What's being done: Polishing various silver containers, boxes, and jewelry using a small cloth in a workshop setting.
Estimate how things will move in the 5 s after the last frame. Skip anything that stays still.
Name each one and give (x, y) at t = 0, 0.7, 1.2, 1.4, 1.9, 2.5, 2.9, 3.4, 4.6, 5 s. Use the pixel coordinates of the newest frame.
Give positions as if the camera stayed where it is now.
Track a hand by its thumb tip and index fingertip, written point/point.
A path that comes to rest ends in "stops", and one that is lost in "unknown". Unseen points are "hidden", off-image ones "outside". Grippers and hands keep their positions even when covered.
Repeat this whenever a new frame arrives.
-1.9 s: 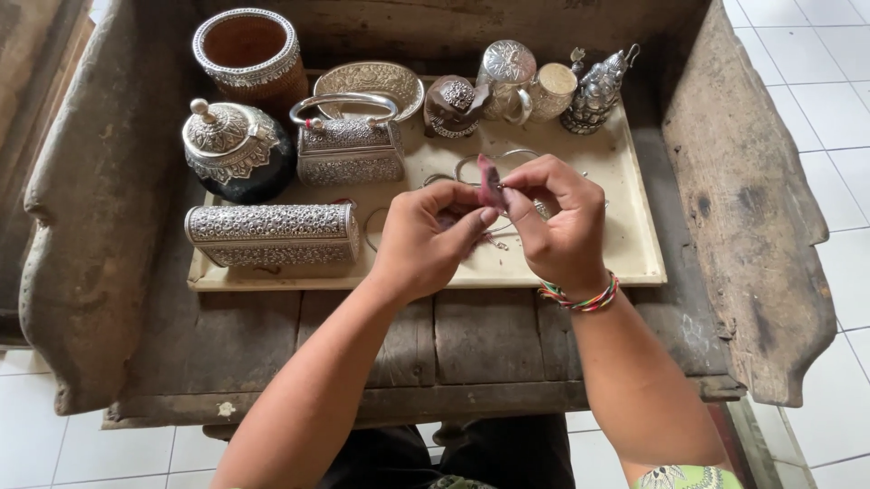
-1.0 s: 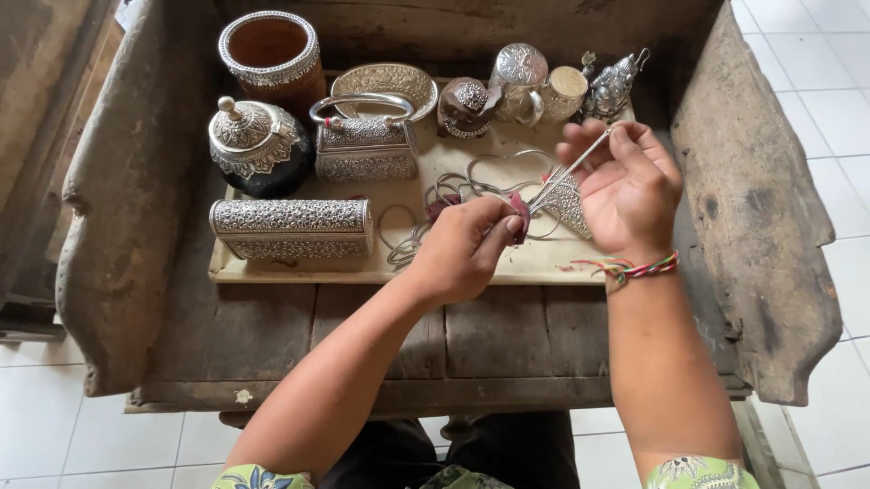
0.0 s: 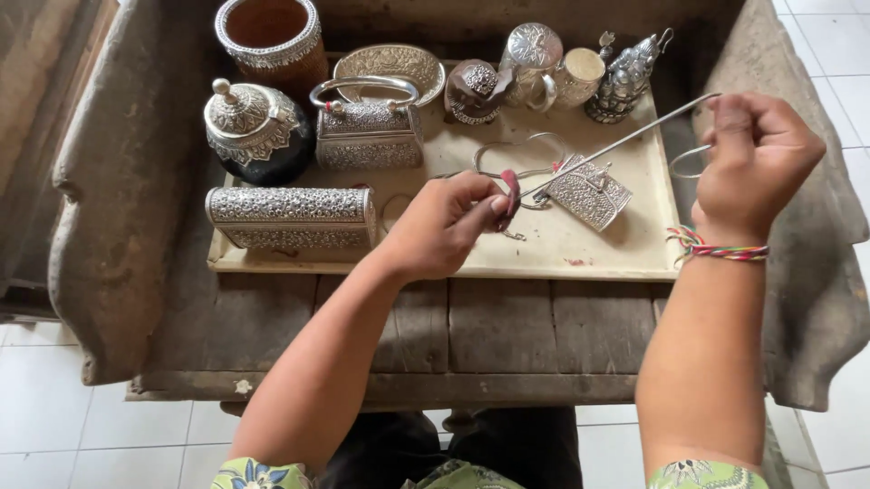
small maroon polishing cloth: (508, 193) (571, 182) (581, 173) (588, 172) (534, 194) (558, 212) (505, 190) (520, 199) (494, 179) (531, 161)
silver chain strap of small purse: (618, 143) (584, 154) (595, 118) (635, 141) (621, 172) (581, 187) (577, 142) (569, 170) (614, 152) (641, 171)
left hand: (504, 200)/(498, 227) (570, 181)/(575, 193) (570, 184)/(556, 195) (569, 192)/(559, 213) (522, 206)/(512, 222) (537, 200)/(530, 224) (490, 190)/(492, 220) (506, 200)/(506, 225) (500, 196)/(493, 193) (482, 235)/(480, 186)
right hand: (730, 93)/(713, 104) (531, 215)/(532, 202) (624, 142)/(573, 134) (680, 109)/(640, 122) (794, 56)/(780, 122) (594, 181)/(573, 200) (657, 99)/(637, 122) (565, 178)/(568, 134) (598, 147)/(600, 151) (503, 232)/(497, 219)

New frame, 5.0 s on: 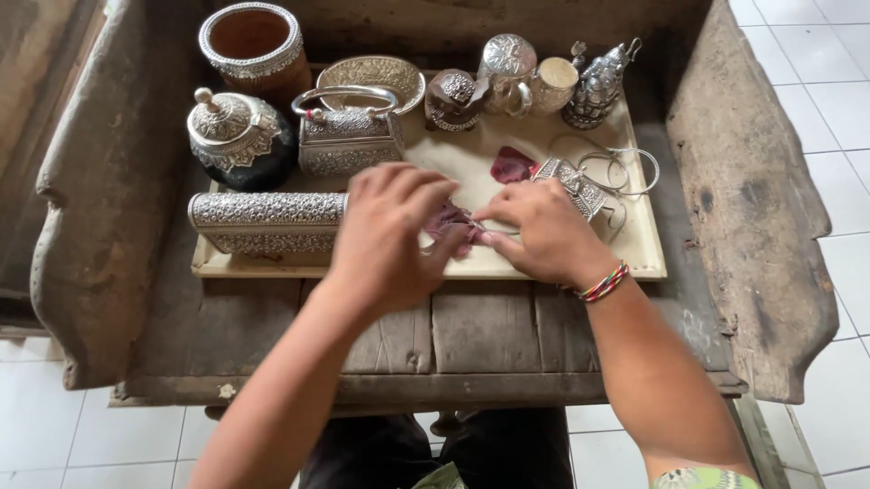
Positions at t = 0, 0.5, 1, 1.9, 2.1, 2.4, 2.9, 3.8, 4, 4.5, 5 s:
crumpled dark maroon cloth: (447, 221) (447, 221) (460, 195) (444, 198) stops
long embossed silver clutch box: (272, 223) (288, 223) (333, 215) (403, 211) (418, 196) (371, 192) (340, 213) (339, 203) (338, 204) (349, 215) (353, 220)
silver chain strap of clutch box: (386, 222) (386, 222) (386, 222) (391, 240) (393, 245) (395, 252) (401, 245) (395, 244) (392, 245) (350, 253) (350, 253)
left hand: (460, 236)/(456, 188) (311, 249)/(309, 190) (349, 250)/(344, 185) (369, 222)/(359, 194) (441, 275)/(390, 158) (340, 227)/(355, 158) (308, 236)/(330, 192) (354, 245)/(358, 198) (344, 245)/(355, 204) (346, 240)/(338, 236) (333, 147)/(321, 169)
right hand: (483, 234)/(478, 222) (457, 247)/(455, 218) (487, 217)/(482, 201) (419, 270)/(455, 172) (429, 253)/(461, 188) (413, 256)/(409, 221) (425, 229)/(425, 224) (428, 238)/(430, 222) (429, 239)/(425, 212) (415, 243)/(399, 220) (402, 251)/(400, 212)

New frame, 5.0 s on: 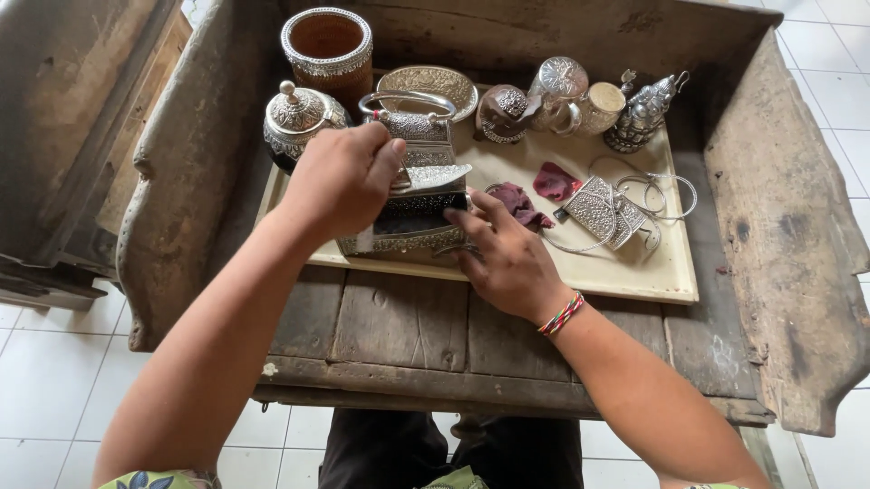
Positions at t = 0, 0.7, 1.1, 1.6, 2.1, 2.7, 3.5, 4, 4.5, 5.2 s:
crumpled dark maroon cloth: (517, 205) (501, 194) (531, 180) (511, 199) (524, 206) (544, 218) (550, 236) (551, 243) (563, 244) (549, 198)
long embossed silver clutch box: (405, 217) (404, 215) (400, 213) (399, 206) stops
silver chain strap of clutch box: (462, 234) (462, 234) (462, 234) (462, 234) (497, 228) (532, 222) (523, 231) (532, 227) (547, 224) (533, 192)
left hand: (401, 146)/(385, 166) (381, 166)/(370, 153) (372, 158)/(366, 154) (369, 155)/(357, 148) (519, 245)/(528, 222) (529, 231)/(531, 219) (527, 243)/(524, 264) (511, 232)/(515, 247) (527, 241)/(527, 259) (510, 220)/(530, 215)
right hand: (452, 250)/(454, 213) (499, 238)/(486, 207) (538, 190)/(535, 187) (513, 208)/(511, 202) (518, 246)/(519, 237) (533, 223)/(525, 223) (535, 235)/(529, 256) (539, 241)/(538, 260) (543, 243)/(543, 261) (559, 206)/(528, 185)

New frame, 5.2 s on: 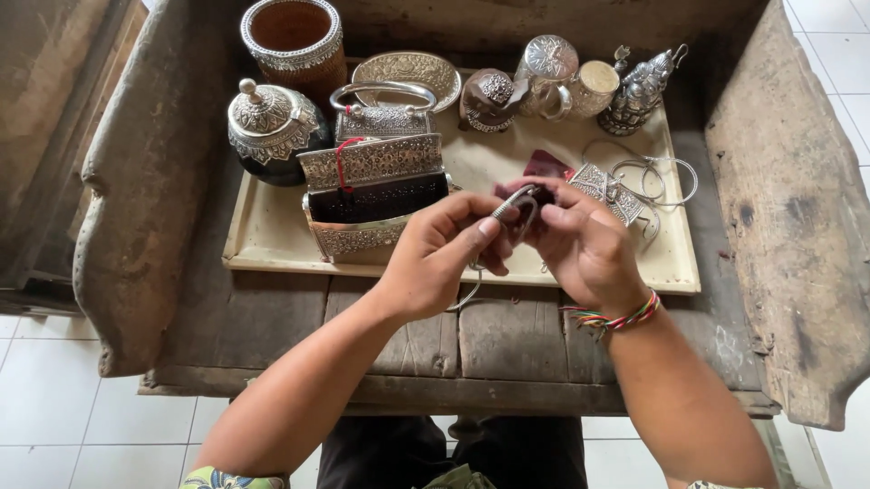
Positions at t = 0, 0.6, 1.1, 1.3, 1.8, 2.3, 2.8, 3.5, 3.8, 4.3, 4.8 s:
crumpled dark maroon cloth: (533, 201) (563, 171) (524, 197) (534, 215) (504, 206) (513, 225) (521, 242) (528, 248) (513, 244) stops
silver chain strap of clutch box: (503, 212) (520, 199) (522, 229) (517, 245) (503, 237) (503, 236) (505, 244) (504, 234) (501, 226) (500, 229) (482, 220)
left hand: (495, 222)/(517, 215) (512, 204)/(519, 194) (529, 236)/(522, 226) (512, 216)/(526, 183) (493, 219)/(487, 224) (493, 222)/(491, 232) (494, 221)/(502, 231) (493, 219)/(505, 222) (495, 218)/(499, 212) (495, 220)/(490, 224) (453, 193)/(449, 200)
right hand: (548, 203)/(514, 181) (589, 161)/(566, 156) (528, 204)/(523, 200) (515, 227)/(517, 220) (517, 219)/(513, 214) (511, 227)/(500, 218) (534, 228)/(526, 223) (519, 223)/(517, 207) (513, 218)/(515, 211) (510, 223)/(502, 243) (508, 235)/(499, 255)

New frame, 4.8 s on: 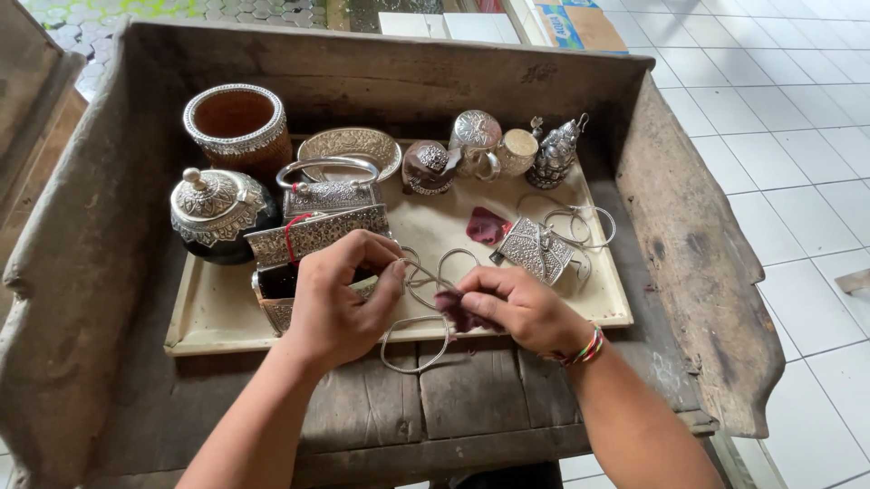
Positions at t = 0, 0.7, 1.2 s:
crumpled dark maroon cloth: (461, 311) (454, 301) (491, 302)
left hand: (398, 264)/(395, 271) (432, 281)/(443, 281) (407, 275)/(414, 270)
right hand: (453, 297)/(447, 317) (443, 279)/(441, 301) (473, 281)/(482, 309)

